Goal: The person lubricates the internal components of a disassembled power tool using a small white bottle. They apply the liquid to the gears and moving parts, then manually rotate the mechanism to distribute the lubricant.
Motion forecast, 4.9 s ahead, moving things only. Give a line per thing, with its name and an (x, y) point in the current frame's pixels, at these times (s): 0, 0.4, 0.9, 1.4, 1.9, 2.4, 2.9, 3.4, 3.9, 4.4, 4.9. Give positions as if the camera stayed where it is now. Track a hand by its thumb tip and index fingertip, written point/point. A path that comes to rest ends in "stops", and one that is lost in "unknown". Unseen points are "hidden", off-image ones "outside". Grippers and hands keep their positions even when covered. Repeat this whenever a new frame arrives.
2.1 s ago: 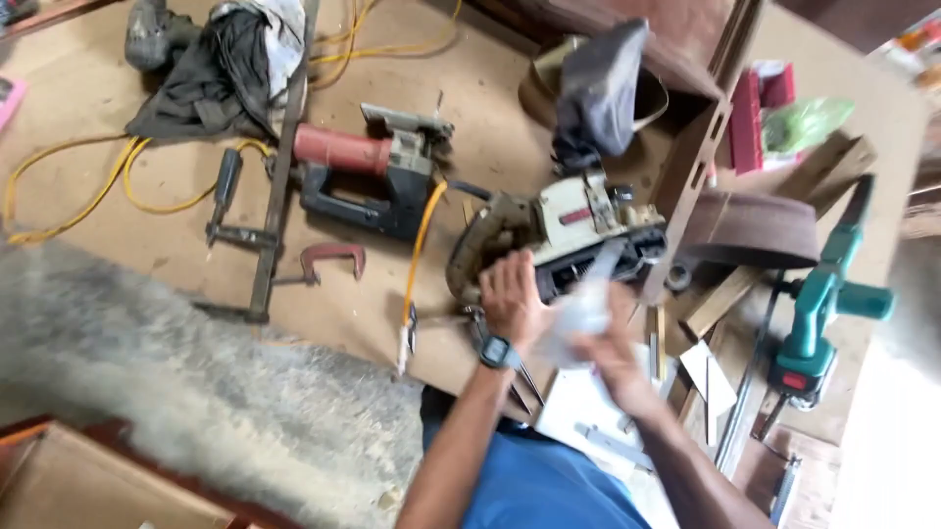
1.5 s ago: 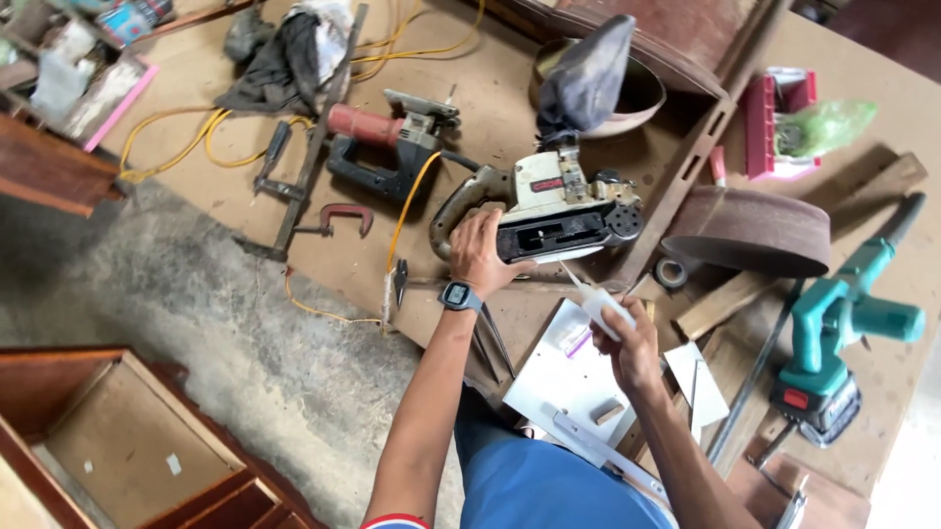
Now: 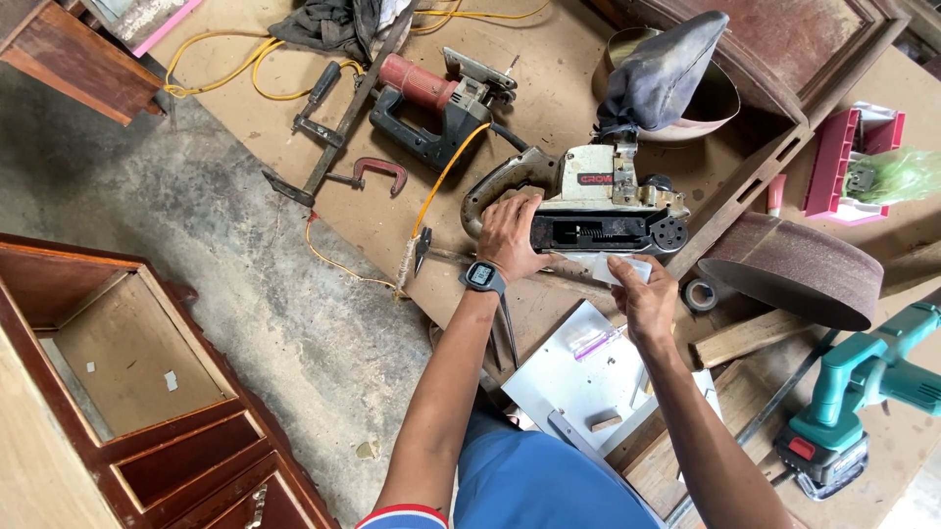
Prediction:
small white squeeze bottle: (615, 269) (617, 269) (613, 272) (606, 272) (603, 273) (606, 274) (607, 274) (611, 276) (630, 345) (593, 396) (588, 395)
right hand: (610, 256)/(617, 264) (610, 258)/(619, 262) (586, 267)/(607, 266) (587, 273)/(611, 267) (579, 273)/(604, 266) (581, 272)/(606, 265) (588, 272)/(611, 266) (588, 275)/(611, 269) (597, 356)/(624, 325) (565, 397)/(584, 375) (589, 408)/(586, 368)

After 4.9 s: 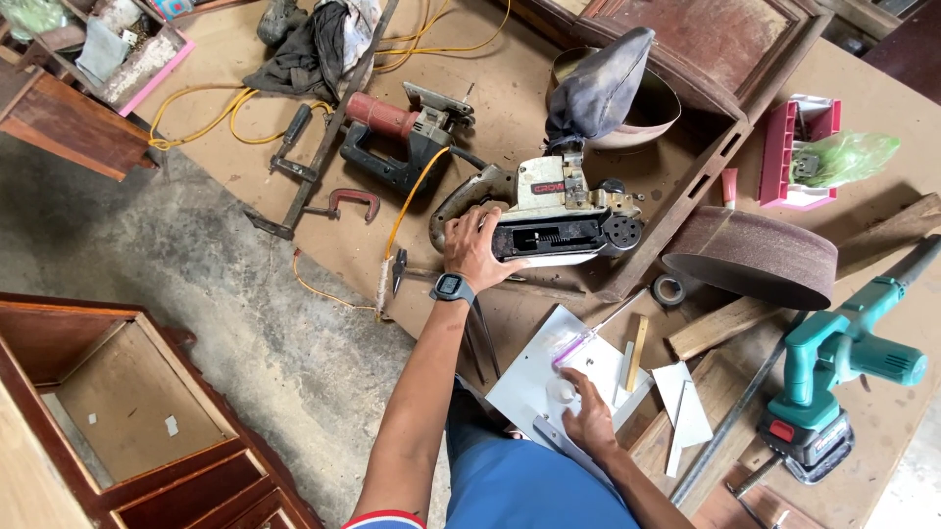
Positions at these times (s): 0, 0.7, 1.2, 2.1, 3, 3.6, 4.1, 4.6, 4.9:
right hand: (571, 409)/(564, 370) (585, 268)/(610, 222) (581, 260)/(609, 227) (587, 260)/(609, 227) (591, 264)/(613, 237) stops

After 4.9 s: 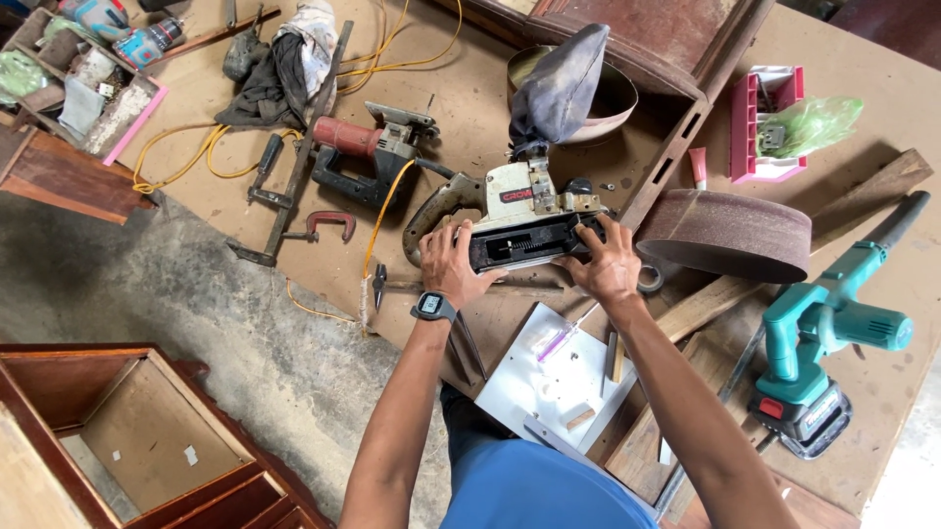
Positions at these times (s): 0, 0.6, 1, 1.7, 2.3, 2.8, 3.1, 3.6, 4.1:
left hand: (502, 275)/(469, 222) (503, 274)/(469, 223) (503, 275)/(470, 222) (500, 270)/(468, 220) (503, 268)/(470, 223) (511, 270)/(483, 214) (543, 266)/(513, 205) (556, 264)/(520, 208) (551, 263)/(523, 210)
right hand: (559, 262)/(577, 230) (558, 261)/(578, 228) (558, 263)/(578, 228) (583, 325)/(596, 295) (538, 414)/(549, 365) (534, 413)/(549, 368) (535, 407)/(547, 370) (534, 393)/(546, 370) (567, 390)/(568, 356)

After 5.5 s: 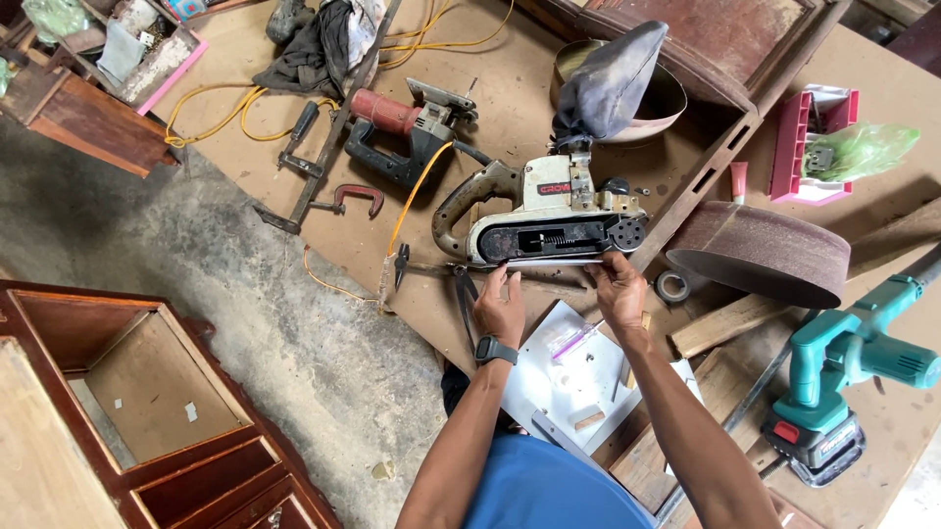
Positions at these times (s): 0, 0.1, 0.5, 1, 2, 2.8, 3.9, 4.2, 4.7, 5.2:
left hand: (514, 275)/(507, 265) (516, 270)/(508, 265) (511, 267)/(506, 267) (510, 264)/(505, 274) (501, 255)/(502, 231) (509, 261)/(505, 261) (508, 263)/(508, 265) (508, 265)/(511, 268) (502, 258)/(498, 268) (509, 265)/(516, 214)
right hand: (589, 264)/(590, 264) (590, 261)/(592, 262) (584, 262)/(589, 263) (585, 259)/(591, 261) (583, 251)/(603, 233) (589, 251)/(604, 252) stops

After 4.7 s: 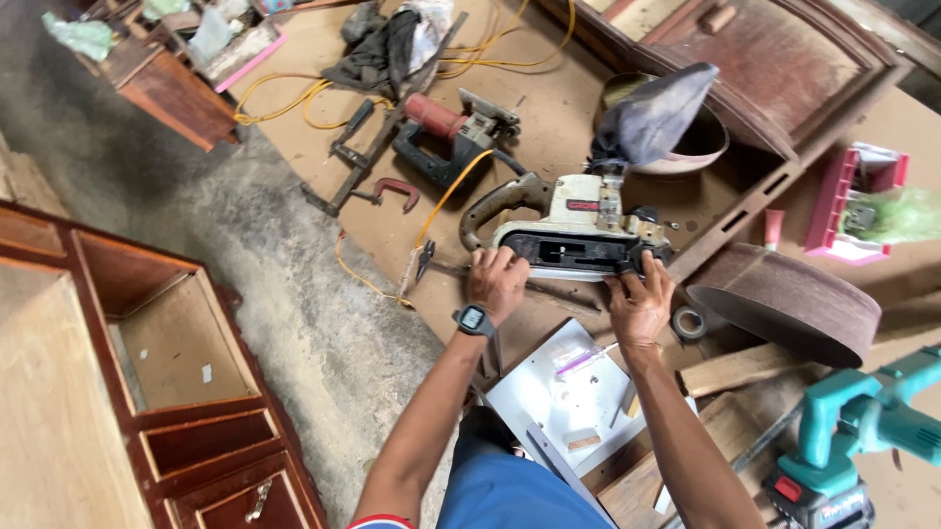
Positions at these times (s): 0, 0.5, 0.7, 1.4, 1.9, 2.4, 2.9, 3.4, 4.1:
small white squeeze bottle: (562, 395) (562, 395) (562, 395) (562, 395) (562, 398) (566, 325) (574, 295) (571, 291) (573, 282)
left hand: (523, 265)/(518, 273) (529, 272)/(543, 224) (532, 274)/(546, 226) (531, 269)/(542, 222) (528, 270)/(537, 221) stops
right hand: (607, 274)/(621, 277) (607, 275)/(625, 279) (608, 275)/(625, 280) (619, 307)/(626, 303) (544, 417)/(569, 379) (549, 340)/(581, 320) (573, 294)/(575, 297) (566, 290)/(572, 293) (573, 284)/(580, 291)

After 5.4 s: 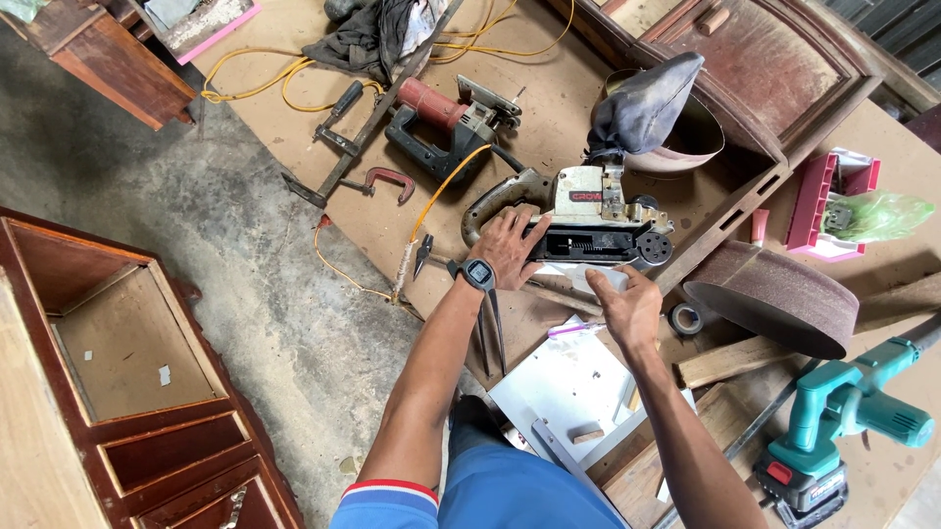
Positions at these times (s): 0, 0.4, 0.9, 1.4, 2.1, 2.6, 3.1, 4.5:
small white squeeze bottle: (597, 281) (597, 281) (608, 296) (592, 388) (584, 395) (580, 387) stops
right hand: (590, 280)/(598, 290) (589, 280)/(598, 289) (609, 291)/(608, 298) (571, 395)/(588, 372) (596, 424)/(585, 378) (632, 297)/(669, 265) (602, 283)/(650, 237) (609, 272)/(653, 238)

